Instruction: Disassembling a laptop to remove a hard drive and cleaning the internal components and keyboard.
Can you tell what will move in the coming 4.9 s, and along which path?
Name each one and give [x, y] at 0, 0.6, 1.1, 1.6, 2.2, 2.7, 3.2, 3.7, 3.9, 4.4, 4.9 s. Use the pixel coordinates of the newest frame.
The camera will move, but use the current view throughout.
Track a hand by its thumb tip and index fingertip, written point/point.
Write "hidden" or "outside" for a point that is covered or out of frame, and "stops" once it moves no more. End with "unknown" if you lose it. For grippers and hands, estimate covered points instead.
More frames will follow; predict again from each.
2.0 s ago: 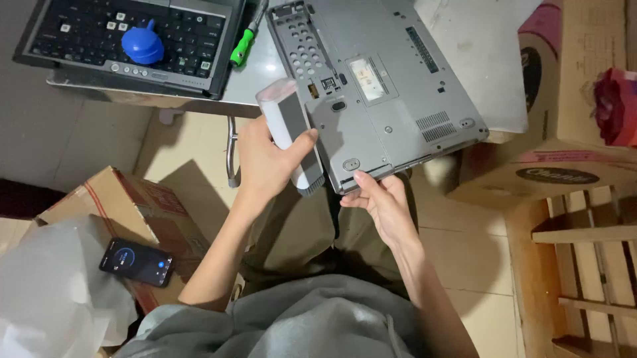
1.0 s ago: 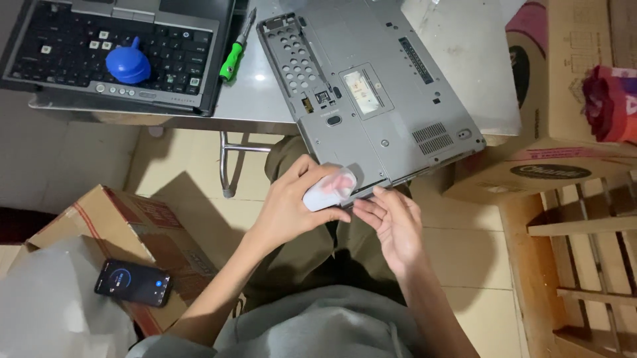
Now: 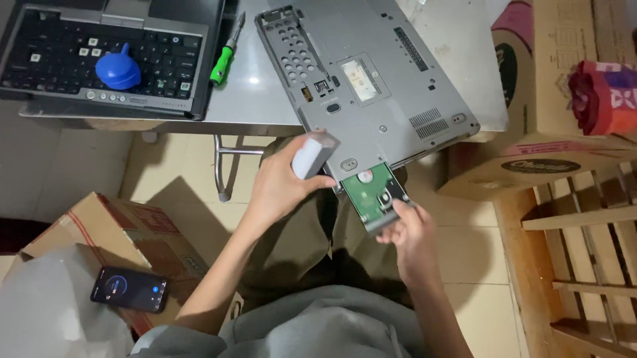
white and grey cleaning brush: [315, 156] [292, 179] [293, 191] [273, 201] [387, 227] [372, 217] [343, 113] [341, 165] [331, 171] [325, 134] [292, 98]
hard drive with green circuit board: [375, 197] [417, 211] [433, 164] [387, 164] [356, 136] [369, 136] [381, 152] [399, 146] [398, 146] [389, 154] [383, 167]
left hand: [341, 187]/[320, 137] [316, 171]/[306, 142] [302, 162]/[304, 172] [292, 178]/[282, 161] [391, 256]/[388, 201] [392, 227]/[383, 184] [376, 119]/[354, 93] [364, 175]/[349, 129] [372, 178]/[351, 145] [360, 155]/[341, 122] [290, 88]/[297, 72]
right hand: [396, 199]/[388, 209] [452, 238]/[438, 223] [458, 174]/[441, 172] [431, 174]/[405, 161] [396, 201]/[409, 151] [435, 151]/[409, 122] [435, 149]/[408, 117] [451, 156]/[420, 133] [450, 150]/[429, 139] [433, 161]/[396, 137] [368, 209]/[389, 157]

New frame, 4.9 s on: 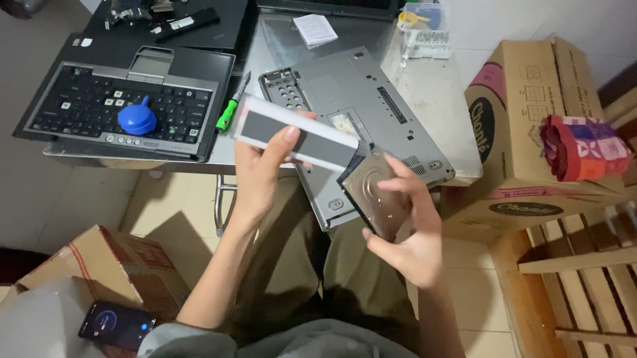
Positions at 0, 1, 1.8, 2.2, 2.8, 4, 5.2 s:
white and grey cleaning brush: [297, 135] [332, 183] [302, 180] [312, 201] [307, 182] [310, 174] [311, 186]
hard drive with green circuit board: [376, 194] [380, 185] [383, 181] [364, 175] [359, 165] [395, 182] [393, 203]
left hand: [295, 127]/[302, 114] [365, 203]/[353, 179] [333, 187]/[318, 158] [335, 165]/[326, 169] [330, 151]/[320, 152] [354, 178]/[341, 159] [352, 185]/[346, 173]
right hand: [364, 232]/[380, 185] [410, 171]/[379, 154] [395, 188]/[423, 178] [367, 193]/[382, 213] [375, 198]/[385, 186] [415, 187]/[416, 179] [428, 191]/[424, 172]

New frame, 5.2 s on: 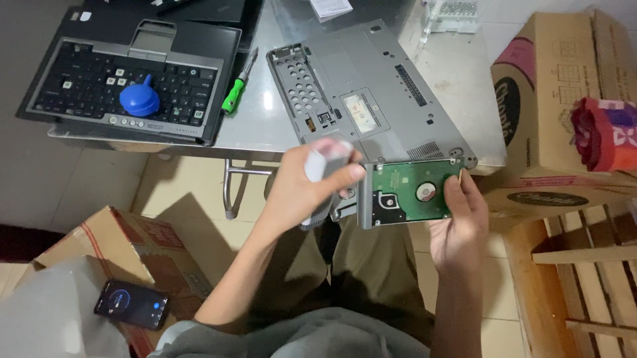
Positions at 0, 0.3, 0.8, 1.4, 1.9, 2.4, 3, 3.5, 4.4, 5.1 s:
white and grey cleaning brush: [323, 174] [276, 163] [394, 231] [388, 201] [379, 216] [362, 207] [349, 117] [346, 95] stops
hard drive with green circuit board: [410, 192] [415, 175] [409, 174] [412, 166] [425, 176] [425, 188] [444, 193] [487, 205] [463, 199] [453, 192]
left hand: [367, 172]/[361, 160] [288, 138]/[284, 143] [418, 256]/[418, 206] [413, 211]/[397, 168] [398, 238]/[386, 189] [375, 210]/[361, 188] [334, 158]/[353, 107] [466, 31]/[473, 28] [470, 29]/[468, 28] [446, 38]/[440, 47]
right hand: [449, 181]/[446, 159] [466, 177]/[438, 146] [474, 177]/[448, 165] [453, 181]/[429, 163] [443, 212]/[443, 155] [423, 226]/[430, 174] [464, 226]/[460, 170] [515, 243]/[505, 182] [491, 232]/[471, 176] [495, 181]/[442, 149]

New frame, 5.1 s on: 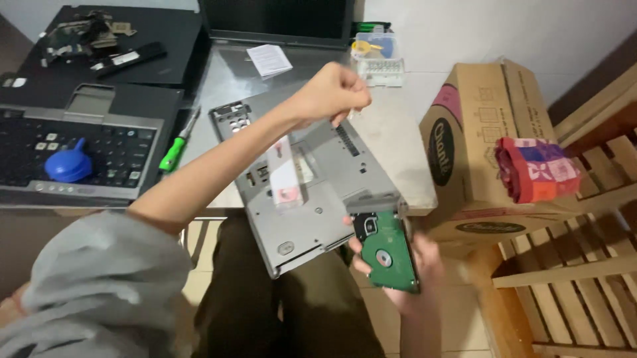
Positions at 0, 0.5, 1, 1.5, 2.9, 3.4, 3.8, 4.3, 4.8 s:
hard drive with green circuit board: [383, 247] [336, 213] [310, 214] [315, 221] [350, 223] [340, 223] [339, 221] [334, 231] [332, 234]
green-handled screwdriver: [177, 146] [177, 146] [177, 146] [177, 146] [177, 146] [186, 143] [118, 132] [192, 185] [206, 187]
left hand: [365, 104]/[361, 111] [286, 178]/[299, 174] [293, 183]/[294, 180] [285, 189]/[294, 190] [190, 188]/[193, 179] [184, 160]/[168, 155] [97, 109]/[103, 114] [150, 193]/[173, 162] [176, 195]/[191, 165]
right hand: [417, 235]/[370, 205] [337, 172]/[326, 159] [316, 183]/[316, 159] [312, 179]/[306, 175] [349, 180]/[323, 182] [341, 185]/[318, 179] [338, 192]/[320, 177] [329, 203]/[322, 173] [328, 199]/[319, 178]

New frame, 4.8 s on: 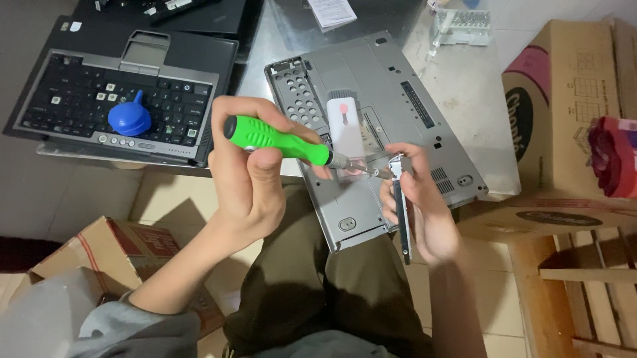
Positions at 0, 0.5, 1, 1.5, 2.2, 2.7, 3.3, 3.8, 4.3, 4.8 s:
hard drive with green circuit board: [400, 209] [398, 208] [395, 206] [387, 202] [399, 195] [402, 210] [409, 214] [410, 216] [415, 229] [414, 220]
green-handled screwdriver: [296, 147] [294, 147] [290, 141] [335, 118] [379, 99] [383, 117] [373, 106] [360, 107] [376, 150] [316, 123]
small silver screw: hidden hidden hidden hidden hidden hidden [403, 163] [404, 165] [398, 157] [391, 148]
left hand: [273, 153]/[277, 121] [273, 151]/[276, 121] [275, 142]/[275, 116] [368, 147]/[365, 137] [408, 117]/[410, 70] [416, 148]/[393, 120] [404, 125]/[391, 98] [391, 119]/[376, 99] [407, 167]/[396, 147] [346, 120]/[334, 110]
right hand: [403, 172]/[388, 147] [402, 170]/[384, 148] [396, 172]/[381, 149] [395, 166]/[383, 147] [382, 189]/[401, 148] [405, 177]/[395, 159] [421, 175]/[380, 169] [422, 176]/[381, 165] [424, 180]/[371, 177] [435, 171]/[378, 179]

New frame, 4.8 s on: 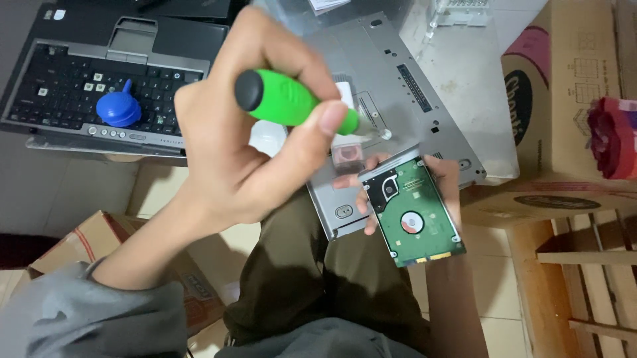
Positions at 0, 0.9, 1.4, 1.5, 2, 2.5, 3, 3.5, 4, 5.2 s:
hard drive with green circuit board: [410, 209] [392, 208] [381, 206] [383, 205] [387, 214] [385, 214] [377, 210] [379, 203] [390, 194] [353, 171]
green-handled screwdriver: [304, 106] [238, 157] [336, 181] [346, 184] [352, 195] [344, 180] [330, 166] [334, 141] [263, 78] [221, 146]
left hand: [337, 105]/[324, 93] [261, 150]/[247, 140] [367, 186]/[379, 142] [361, 189]/[382, 137] [367, 164]/[378, 143] [365, 149]/[371, 135] [344, 168]/[373, 143] [378, 169]/[380, 144] [297, 48]/[321, 74] [273, 134]/[256, 124]
right hand: [431, 158]/[373, 168] [402, 167]/[351, 148] [388, 172]/[372, 134] [389, 170]/[372, 135] [395, 168]/[371, 170] [391, 161]/[356, 169] [390, 163]/[359, 163] [396, 169]/[382, 148] [404, 151]/[395, 145] [353, 129]/[343, 119]

